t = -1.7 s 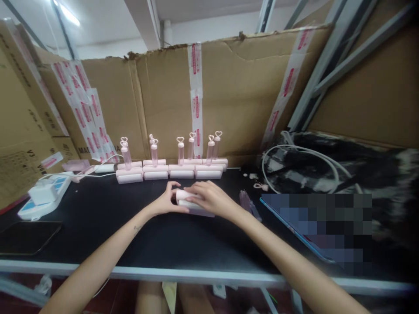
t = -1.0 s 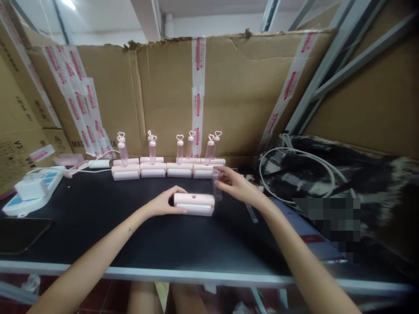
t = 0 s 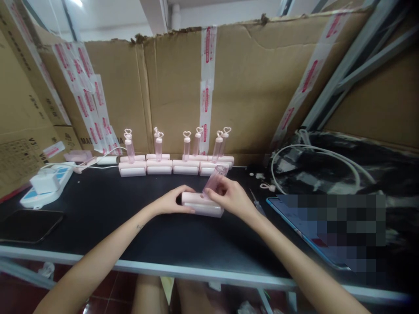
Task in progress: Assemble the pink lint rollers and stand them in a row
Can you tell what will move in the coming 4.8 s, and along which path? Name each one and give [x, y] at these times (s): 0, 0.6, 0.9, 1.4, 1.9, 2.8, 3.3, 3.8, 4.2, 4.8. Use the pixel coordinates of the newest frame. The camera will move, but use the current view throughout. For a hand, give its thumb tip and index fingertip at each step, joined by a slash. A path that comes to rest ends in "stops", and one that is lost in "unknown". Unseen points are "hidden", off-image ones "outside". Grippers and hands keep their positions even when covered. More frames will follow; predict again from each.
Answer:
pink lint roller frame: [202, 199] [204, 200] [204, 200] [199, 209] [208, 218] [197, 208] [196, 209] [198, 211] [199, 211] [189, 202]
white lint roll: [202, 208] [203, 209] [203, 209] [193, 217] [200, 225] [193, 218] [193, 219] [195, 220] [195, 221] [186, 211]
translucent roller cover: [202, 214] [203, 214] [202, 214] [192, 222] [198, 229] [192, 223] [192, 224] [194, 225] [193, 225] [185, 215]
translucent pink handle tube: [215, 180] [212, 180] [211, 182] [202, 187] [202, 190] [194, 188] [193, 189] [196, 188] [194, 191] [187, 185]
pink heart-loop cap: hidden hidden hidden hidden hidden [197, 171] [193, 174] [197, 174] [195, 177] [189, 165]
left hand: [194, 213]/[195, 194] [194, 213]/[194, 196] [193, 212]/[195, 195] [182, 208]/[190, 187] [202, 210]/[204, 188] [202, 204]/[196, 202] [203, 204]/[194, 204] [203, 204]/[195, 204] [203, 205]/[195, 205] [177, 211]/[181, 188]
right hand: [206, 191]/[209, 190] [208, 191]/[201, 194] [211, 196]/[207, 199] [203, 204]/[202, 201] [231, 166]/[223, 161] [204, 166]/[198, 159] [197, 180]/[194, 167] [198, 170]/[192, 164] [198, 174]/[191, 168] [204, 175]/[197, 159]

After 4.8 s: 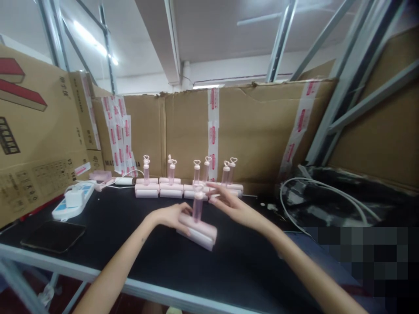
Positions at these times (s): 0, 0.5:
pink lint roller frame: [199, 227] [184, 197]
white lint roll: [196, 236] [184, 203]
translucent roller cover: [195, 241] [184, 207]
translucent pink handle tube: [198, 209] [184, 184]
pink heart-loop cap: [199, 191] [184, 170]
left hand: [188, 235]/[191, 212] [179, 204]/[175, 190]
right hand: [213, 201]/[207, 186] [199, 203]/[198, 195]

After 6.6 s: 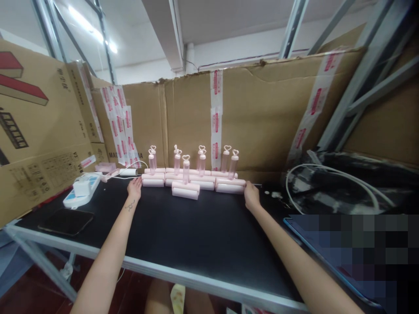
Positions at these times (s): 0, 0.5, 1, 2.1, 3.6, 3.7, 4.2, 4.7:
pink lint roller frame: [186, 186] [186, 186] [186, 186] [211, 211] [209, 211] [208, 211] [230, 179] [209, 209]
white lint roll: [185, 192] [185, 192] [185, 192] [212, 220] [210, 221] [210, 221] [222, 189] [202, 216]
translucent roller cover: [185, 196] [185, 196] [185, 196] [214, 225] [212, 222] [211, 221] [194, 194] [203, 186]
translucent pink handle tube: [186, 174] [186, 174] [186, 174] [217, 196] [215, 198] [216, 198] [267, 179] [223, 192]
pink heart-loop cap: [187, 160] [187, 160] [187, 160] [219, 179] [217, 181] [217, 180] [301, 171] [239, 178]

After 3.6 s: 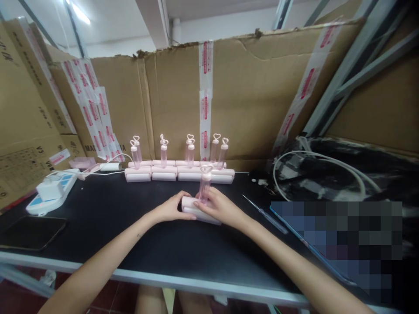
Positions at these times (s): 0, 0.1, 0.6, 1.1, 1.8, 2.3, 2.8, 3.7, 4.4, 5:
pink lint roller frame: [198, 203] [197, 203] [220, 170] [198, 203] [189, 209] [189, 201] [185, 196] [189, 190] [201, 195] [207, 191]
white lint roll: [199, 213] [199, 213] [211, 180] [191, 209] [179, 213] [178, 206] [177, 202] [182, 194] [171, 191] [185, 200]
translucent roller cover: [201, 219] [201, 218] [182, 189] [190, 184] stops
translucent pink handle tube: [204, 189] [204, 189] [258, 168] [212, 183] [207, 197] [207, 189] [202, 209] hidden [216, 195] [227, 198]
pink heart-loop cap: [206, 172] [206, 171] [295, 159] [230, 169] [226, 189] [221, 191] stops
small clear-handled screwdriver: [269, 217] [269, 217] [269, 217] [269, 217] [269, 217] [269, 217] [250, 211] [199, 196] [214, 181] [193, 200]
left hand: [194, 219]/[191, 198] [194, 219]/[191, 198] [179, 197]/[172, 180] [190, 191]/[186, 190] [185, 191]/[183, 193] [180, 183]/[181, 186] [189, 196]/[184, 189] [194, 197]/[183, 192] [184, 183]/[174, 179] [189, 206]/[186, 194]
right hand: [197, 203]/[197, 201] [196, 202]/[197, 200] [225, 171]/[219, 166] [207, 186]/[199, 189] [221, 186]/[222, 188] [231, 185]/[232, 186] unknown

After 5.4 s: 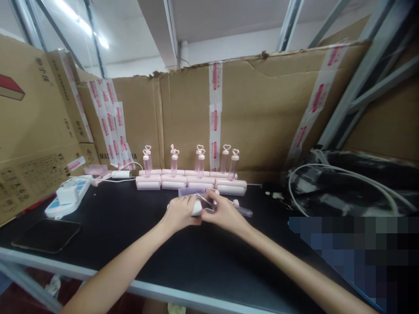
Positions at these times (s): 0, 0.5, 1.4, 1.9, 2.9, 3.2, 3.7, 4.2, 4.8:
pink lint roller frame: [221, 202] [221, 202] [221, 202] [221, 202] [223, 193] [214, 195] [193, 263] [93, 238] [175, 209]
white lint roll: [195, 208] [196, 177] [192, 180] [193, 178] [185, 193] [177, 192] [177, 192] [177, 192] [165, 188]
translucent roller cover: [190, 192] [190, 192] [190, 192] [190, 192] [190, 192] [190, 192] [190, 192] [190, 192] [171, 194]
translucent pink handle tube: [242, 211] [242, 211] [242, 211] [242, 211] [235, 196] [225, 198] [218, 297] [274, 238] [188, 200]
small clear-handled screwdriver: [206, 201] [203, 164] [219, 149] [221, 151] [240, 193] [267, 208] [280, 252] hidden hidden
left hand: [197, 218]/[195, 204] [201, 183]/[195, 173] [198, 179]/[189, 171] [198, 177]/[189, 169] [185, 203]/[186, 188] [215, 193]/[208, 184] [198, 293]/[187, 268] [122, 239]/[118, 238] [165, 213]/[174, 203]
right hand: [203, 212]/[204, 206] [203, 173]/[203, 169] [216, 142]/[217, 143] [230, 135]/[219, 143] [231, 200]/[230, 194] [219, 198]/[219, 192] [216, 297]/[227, 302] [257, 246]/[253, 236] [177, 186]/[179, 187]

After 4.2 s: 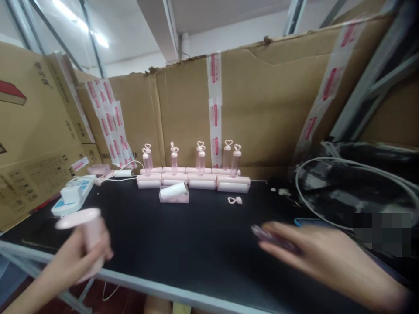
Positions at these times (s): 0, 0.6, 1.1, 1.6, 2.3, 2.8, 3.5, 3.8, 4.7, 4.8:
pink lint roller frame: [90, 240] [173, 209] [126, 199] [123, 195] [118, 192] [113, 197] stops
white lint roll: [174, 191] [163, 188] [114, 188] [113, 182] [114, 180] [112, 185] stops
translucent roller cover: [175, 199] [169, 195] [121, 193] [118, 188] [117, 185] [116, 190] stops
translucent pink handle tube: [275, 239] [188, 200] [136, 189] stops
pink heart-loop cap: [235, 201] [235, 201] [235, 201] [229, 203] [138, 186] hidden hidden hidden hidden hidden
small clear-handled screwdriver: hidden hidden hidden hidden hidden hidden [243, 187] [233, 202] [263, 178] hidden
pink lint roller with handle: [234, 181] [234, 181] [234, 181] [234, 181] [234, 181] [235, 186] [189, 207] [186, 208] [195, 215] [192, 214]
pink heart-loop cap: [237, 151] [237, 151] [237, 151] [237, 151] [237, 151] [239, 155] [196, 180] [199, 183] [250, 183] [250, 192]
left hand: [119, 241]/[117, 240] [165, 214]/[173, 204] [124, 203]/[128, 195] [122, 198]/[124, 190] [116, 195]/[111, 183] [184, 201]/[186, 183] [197, 192]/[191, 186] [202, 195]/[195, 190] [204, 192]/[197, 186] [200, 188]/[193, 183]
right hand: [257, 248]/[254, 237] [177, 186]/[179, 187] [134, 190]/[136, 186] [231, 202]/[230, 203] [144, 190]/[142, 186] [237, 190]/[241, 181] [259, 167]/[235, 171] [223, 196]/[214, 199] [254, 168]/[251, 174] [249, 173]/[251, 186]

